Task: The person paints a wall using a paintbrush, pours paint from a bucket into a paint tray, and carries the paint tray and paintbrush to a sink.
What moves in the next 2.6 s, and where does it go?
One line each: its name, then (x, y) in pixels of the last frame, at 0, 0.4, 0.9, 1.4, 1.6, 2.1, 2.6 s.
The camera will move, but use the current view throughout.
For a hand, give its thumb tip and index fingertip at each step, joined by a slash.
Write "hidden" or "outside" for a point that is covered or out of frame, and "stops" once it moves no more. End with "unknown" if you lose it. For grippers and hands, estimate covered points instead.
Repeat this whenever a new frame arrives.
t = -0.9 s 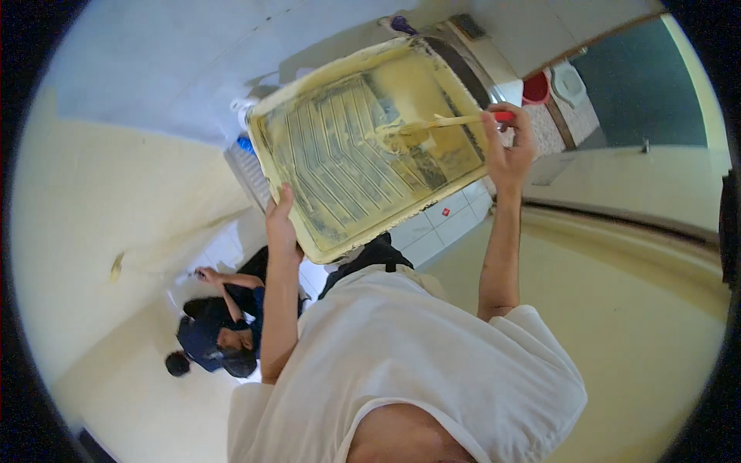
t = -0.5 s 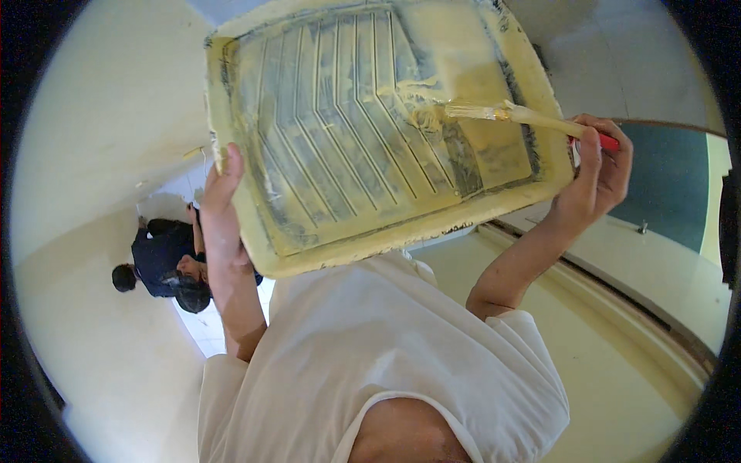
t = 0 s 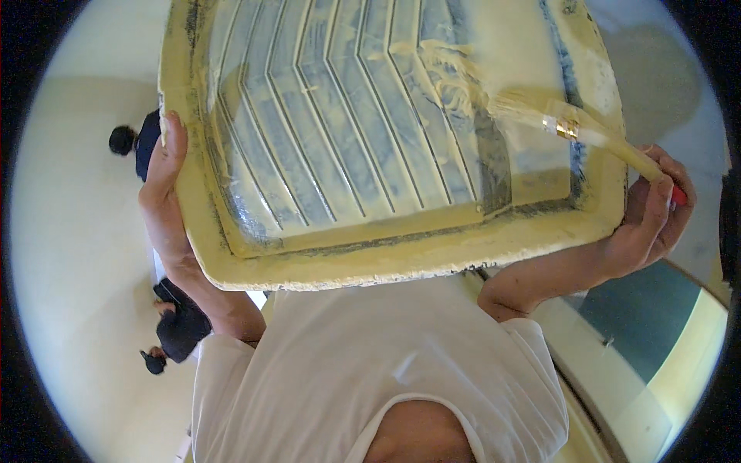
paint tray coated in yellow paint: (388, 104) (397, 139) (414, 176) (401, 252) (430, 251) (438, 276) (453, 290)
paintbrush with red-tipped handle: (585, 132) (565, 76) (550, 33) (506, 34) (529, 30) (522, 43) (501, 51)
left hand: (167, 122)/(208, 91) (157, 208)/(187, 165) (189, 305)/(196, 254) (242, 373)/(224, 337) (261, 386)/(246, 345) (307, 428)/(270, 382) (398, 439)/(354, 402)
right hand: (666, 183)/(671, 164) (660, 101)/(646, 82) (643, 35)/(610, 12) (624, 7)/outside (626, 8)/outside (600, 11)/outside outside

